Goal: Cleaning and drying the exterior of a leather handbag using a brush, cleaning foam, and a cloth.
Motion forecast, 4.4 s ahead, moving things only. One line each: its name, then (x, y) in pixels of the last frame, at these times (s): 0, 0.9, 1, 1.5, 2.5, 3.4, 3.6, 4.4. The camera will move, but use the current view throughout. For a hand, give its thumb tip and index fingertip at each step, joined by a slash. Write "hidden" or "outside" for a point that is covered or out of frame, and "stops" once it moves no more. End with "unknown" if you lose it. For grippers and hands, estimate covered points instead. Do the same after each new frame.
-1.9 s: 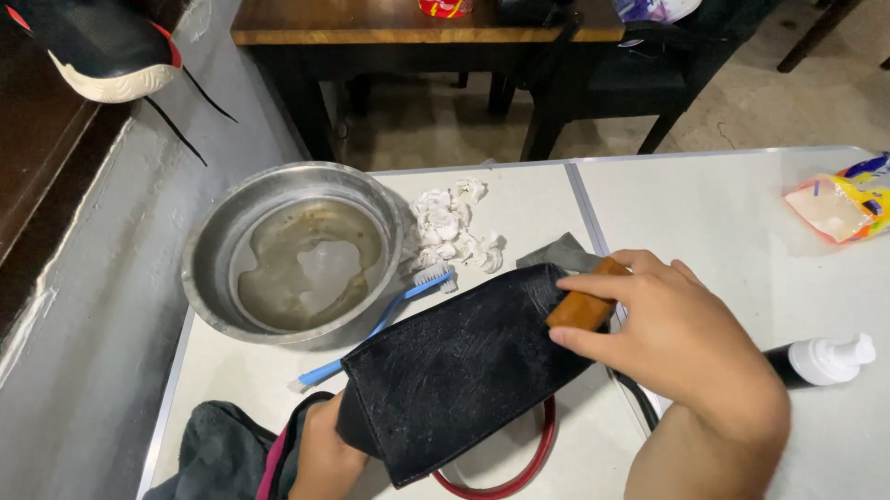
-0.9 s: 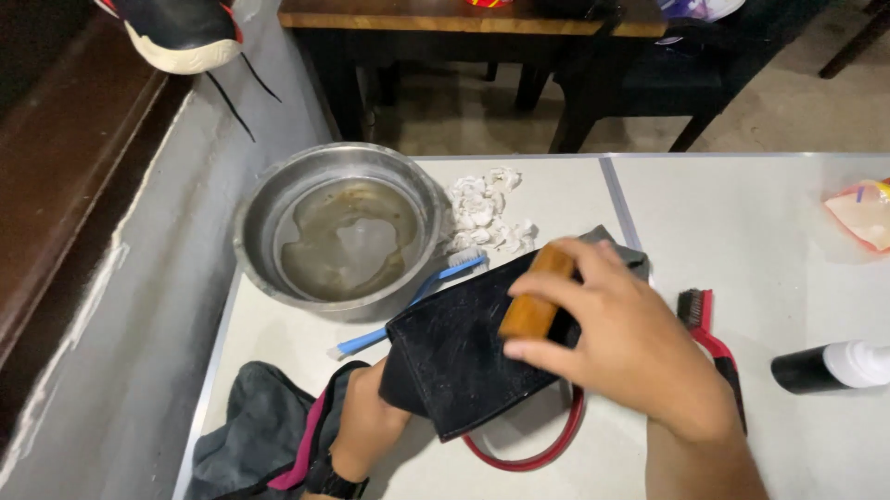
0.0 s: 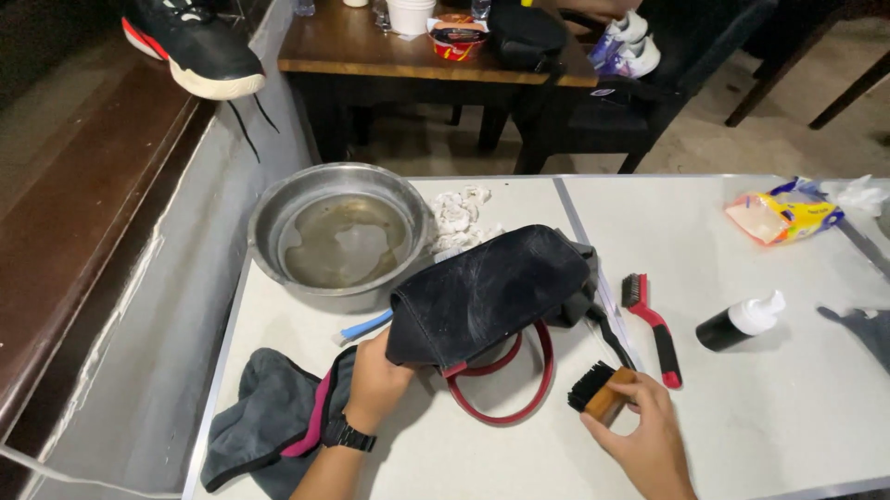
black handbag with red handles: (487, 299) (486, 292) (481, 290) (476, 294) (494, 289) (499, 286) (498, 287) (487, 317)
wooden brush with black bristles: (601, 392) (627, 379) stops
plain grey cloth: (581, 285) (573, 306) (571, 303) (542, 263) (411, 331) (423, 327) (411, 342) (528, 276)
left hand: (425, 347)/(417, 342) (423, 344)/(416, 343) (423, 346)/(416, 346) (417, 344)/(400, 357) (406, 348)/(414, 334) (421, 351)/(423, 337) stops
right hand: (585, 419)/(611, 385) (567, 261)/(566, 260) (573, 261)/(567, 260) (570, 237)/(539, 220) (429, 359)/(399, 306) (430, 348)/(410, 288) (418, 354)/(397, 294) (514, 274)/(547, 236)

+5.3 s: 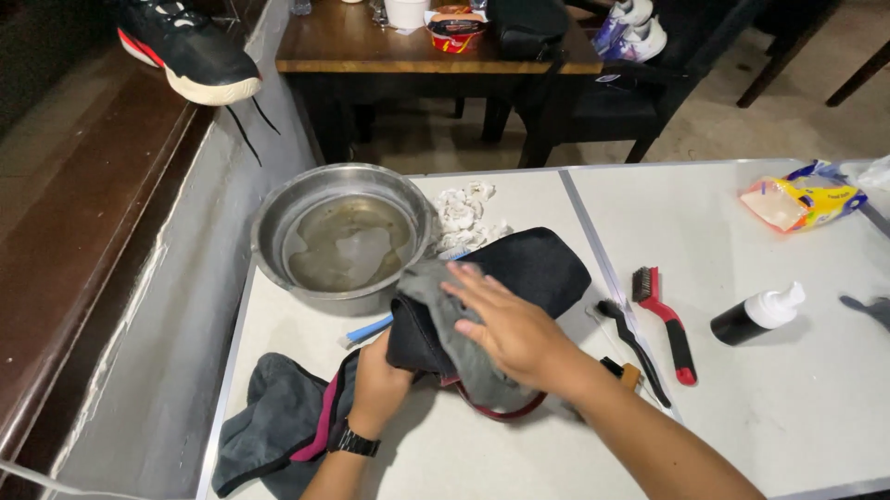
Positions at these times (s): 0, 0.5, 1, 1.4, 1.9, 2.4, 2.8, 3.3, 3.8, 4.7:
black handbag with red handles: (508, 281) (492, 309) (490, 294) (456, 321) (478, 313) (494, 294) (513, 274) (475, 308) (493, 295) (478, 314)
plain grey cloth: (459, 331) (532, 276) (405, 354) (477, 294) (517, 290) (404, 352) (459, 313) (513, 282) (410, 348) (518, 288)
left hand: (417, 355)/(426, 335) (419, 345)/(423, 323) (416, 347)/(418, 322) (418, 350)/(420, 326) (421, 348)/(421, 324) (424, 346)/(422, 321) (421, 342)/(420, 318) (424, 344)/(423, 327) (418, 342)/(420, 318) (422, 346)/(421, 317)
right hand: (462, 322)/(444, 283) (526, 278)/(529, 244) (419, 368)/(387, 319) (476, 301)/(470, 263) (499, 288)/(502, 254) (414, 372)/(385, 316) (457, 312)/(450, 268) (505, 287)/(508, 242) (410, 353)/(390, 297) (506, 292)/(503, 248)

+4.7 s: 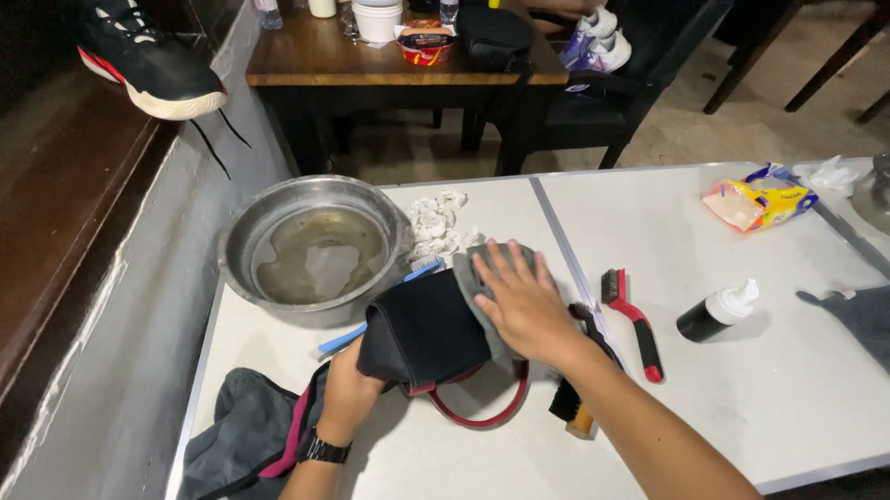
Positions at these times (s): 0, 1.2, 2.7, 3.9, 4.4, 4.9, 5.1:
black handbag with red handles: (449, 319) (455, 304) (470, 326) (461, 352) (457, 354) (447, 339) (451, 343)
wooden brush with black bristles: (573, 408) (573, 408) (573, 408) (581, 376) (590, 400) (581, 388) (571, 373)
plain grey cloth: (484, 292) (579, 227) (544, 253) stops
left hand: (394, 354)/(392, 325) (391, 355)/(389, 348) (396, 365)/(375, 385) (372, 353)/(370, 326) (341, 348)/(366, 325) (352, 351)/(331, 314) (359, 356)/(345, 311)
right hand: (473, 296)/(470, 253) (605, 202)/(595, 203) (579, 441)/(578, 361) (574, 410)/(601, 341) (578, 431)/(603, 369) (574, 429)/(605, 355) (569, 415)/(604, 339)

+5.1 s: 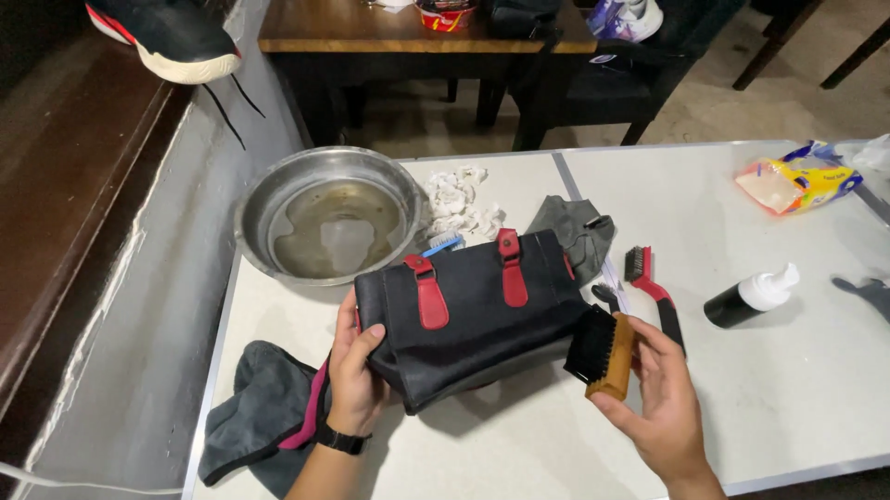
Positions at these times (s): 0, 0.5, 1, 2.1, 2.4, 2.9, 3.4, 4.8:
black handbag with red handles: (473, 319) (490, 347) (488, 365) (477, 334) (478, 337) (473, 337) (476, 331) (481, 334)
wooden brush with black bristles: (602, 353) (612, 373) (597, 373) (479, 390) (548, 340) (501, 380) (496, 387) (539, 370)
left hand: (380, 328)/(365, 284) (401, 338)/(403, 298) (404, 349)/(419, 306) (395, 330)/(404, 310) (397, 334)/(406, 312) (396, 331)/(406, 310) (393, 325)/(405, 309) (398, 356)/(399, 336)
right hand: (595, 395)/(633, 320) (599, 411)/(641, 344) (576, 411)/(614, 348) (458, 430)/(484, 351) (508, 372)/(543, 311) (481, 415)/(492, 353) (498, 423)/(474, 378) (543, 420)/(511, 391)

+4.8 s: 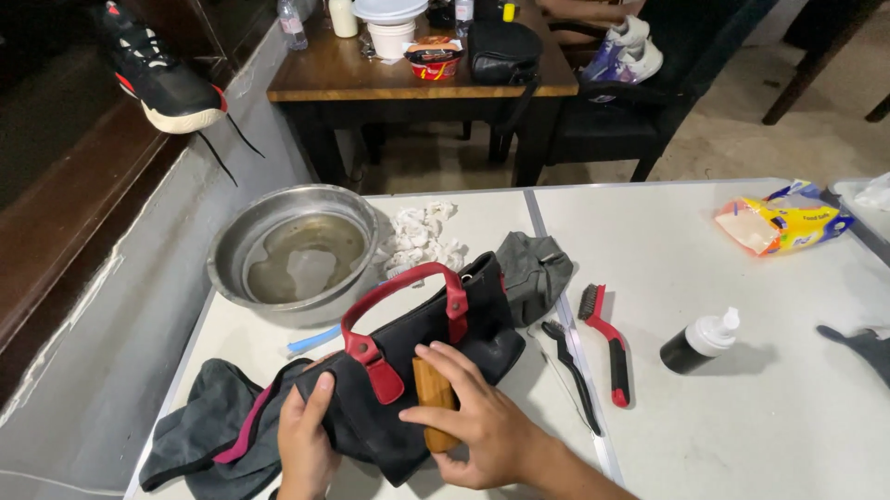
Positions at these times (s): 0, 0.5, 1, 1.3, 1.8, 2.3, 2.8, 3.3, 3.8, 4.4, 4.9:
black handbag with red handles: (414, 364) (421, 360) (426, 397) (430, 398) (439, 389) (440, 394) (445, 376) (452, 365) (451, 374) (450, 395) (449, 395)
wooden brush with black bristles: (435, 400) (433, 401) (460, 373) (439, 341) (393, 369) (443, 322) (386, 430) (370, 400) (394, 453) (419, 347) (434, 339)
left hand: (326, 379)/(336, 361) (333, 398)/(345, 377) (351, 424)/(357, 395) (356, 426)/(367, 402) (364, 429)/(376, 408) (366, 427)/(378, 405) (339, 430)/(380, 414) (337, 441)/(372, 430) (339, 423)/(372, 421) (368, 430)/(382, 405) (367, 425)/(392, 427)
right hand: (439, 451)/(403, 418) (427, 441)/(410, 390) (461, 390)/(441, 366) (444, 360)/(431, 315) (413, 388)/(395, 340) (451, 361)/(442, 312) (412, 421)/(380, 388) (388, 433)/(364, 393) (425, 445)/(385, 430) (428, 372)/(415, 327) (439, 361)/(432, 316)

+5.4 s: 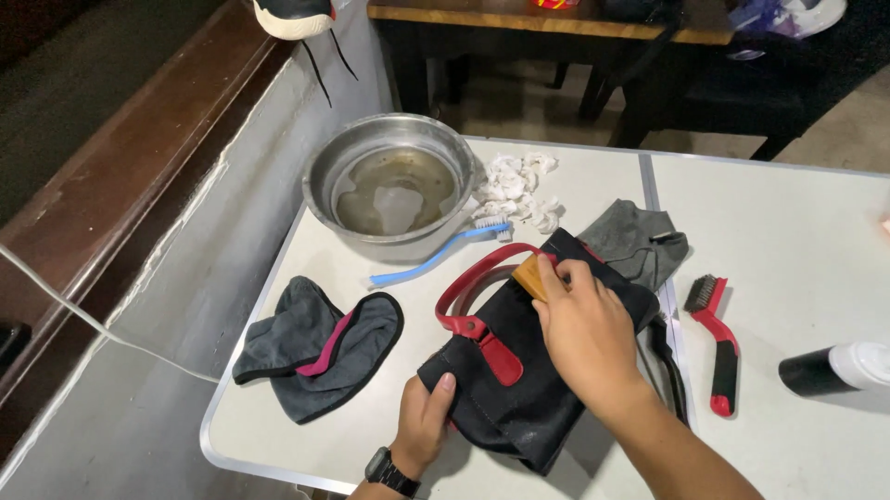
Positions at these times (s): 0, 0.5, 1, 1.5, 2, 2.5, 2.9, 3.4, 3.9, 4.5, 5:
black handbag with red handles: (531, 354) (538, 355) (536, 363) (538, 361) (502, 355) (504, 362) (497, 358) (519, 367) (522, 375) (529, 366) (527, 369)
wooden brush with black bristles: (535, 276) (625, 254) (600, 251) (606, 264) (625, 300) (548, 369) (523, 302) (487, 351) (513, 294) (508, 383) (495, 368)
left hand: (449, 371)/(460, 391) (445, 372)/(463, 383) (447, 371)/(469, 370) (444, 371)/(467, 369) (397, 379)/(410, 350) (408, 385)/(425, 354) (415, 404)/(429, 371) (449, 422)/(454, 386) (457, 425)/(462, 386) stops
right hand: (541, 308)/(543, 257) (623, 280)/(637, 233) (605, 270)/(608, 230) (621, 278)/(611, 244) (639, 312)/(620, 273) (570, 381)/(537, 346) (532, 334)/(521, 287) (498, 362)/(487, 320) (519, 325)/(515, 284) (519, 404)/(500, 366) (508, 384)/(493, 342)

